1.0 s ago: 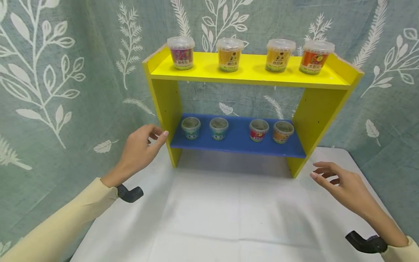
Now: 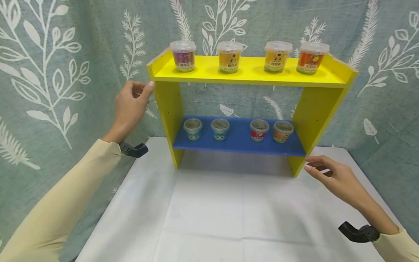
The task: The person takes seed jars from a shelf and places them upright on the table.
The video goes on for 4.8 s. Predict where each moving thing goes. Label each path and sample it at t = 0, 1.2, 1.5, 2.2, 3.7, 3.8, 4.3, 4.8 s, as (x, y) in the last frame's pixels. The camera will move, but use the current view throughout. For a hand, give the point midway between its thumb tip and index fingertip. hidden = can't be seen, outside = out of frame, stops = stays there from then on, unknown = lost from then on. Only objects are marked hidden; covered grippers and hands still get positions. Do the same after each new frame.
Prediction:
left hand: (143, 86) (151, 73) stops
right hand: (297, 164) (297, 146) (299, 134) (311, 96) (312, 49) (312, 47) (308, 47) (308, 50)

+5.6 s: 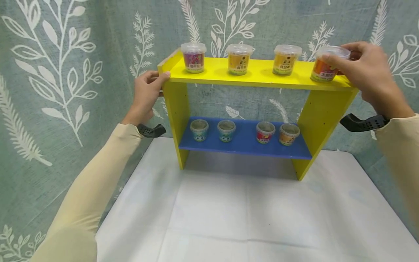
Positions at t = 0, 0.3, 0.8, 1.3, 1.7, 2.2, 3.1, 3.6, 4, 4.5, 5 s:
seed jar with red-orange label: (329, 64) (335, 68) (344, 79) (346, 104) (336, 123) (327, 144) (310, 177) (310, 183) (310, 188) (307, 189) (304, 189)
right hand: (326, 55) (333, 59) (343, 73) (343, 96) (330, 118) (320, 141) (303, 173) (302, 179) (301, 184) (298, 185) (296, 185)

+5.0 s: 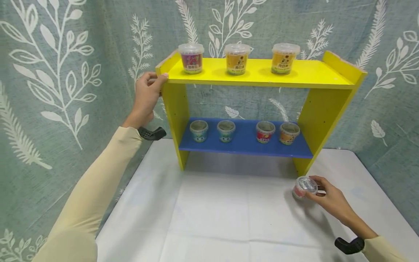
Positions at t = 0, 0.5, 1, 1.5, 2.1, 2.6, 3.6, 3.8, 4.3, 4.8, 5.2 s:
right hand: (297, 184) (298, 185) (298, 185) (304, 181) (311, 163) (313, 147) (316, 110) (313, 104) (312, 80) (302, 63) (294, 51)

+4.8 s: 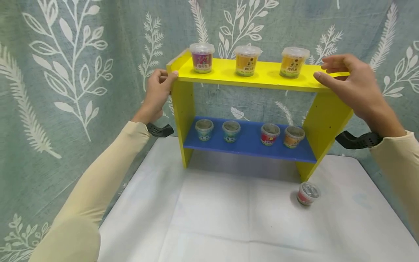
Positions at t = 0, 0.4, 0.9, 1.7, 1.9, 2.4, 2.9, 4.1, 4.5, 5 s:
seed jar with yellow label: (293, 63) (293, 63) (293, 63) (294, 63) (294, 62) (300, 67) (311, 77) (311, 137) (310, 143) (304, 152)
right hand: (312, 67) (305, 54) (293, 50) (289, 55) (288, 55) (294, 61) (306, 72) (308, 132) (307, 138) (301, 147)

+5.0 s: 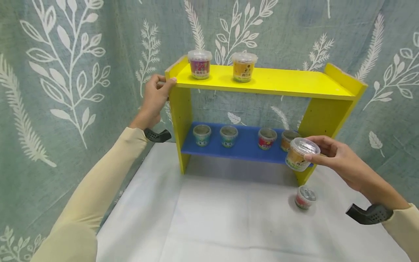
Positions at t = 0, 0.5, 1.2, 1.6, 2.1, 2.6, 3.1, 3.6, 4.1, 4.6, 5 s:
seed jar with yellow label: (301, 154) (294, 164) (289, 174) (288, 176) (286, 181) (284, 186) (284, 189) (284, 193) stops
right hand: (298, 150) (288, 160) (281, 169) (281, 173) (279, 177) (278, 182) (276, 187) (276, 191) (279, 189) (285, 169) (287, 153)

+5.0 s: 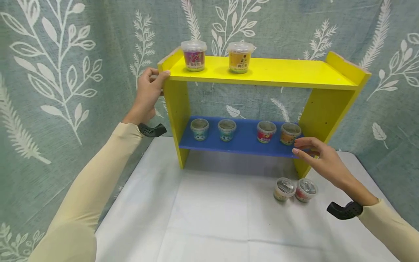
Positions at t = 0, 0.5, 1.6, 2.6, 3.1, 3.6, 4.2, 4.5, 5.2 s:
seed jar with yellow label: (240, 57) (240, 57) (240, 57) (240, 57) (240, 57) (242, 58) (244, 56) (250, 57) (261, 67)
right hand: (286, 147) (287, 127) (265, 76) (244, 46) (233, 50) (234, 51) (237, 48) (244, 48) (255, 58)

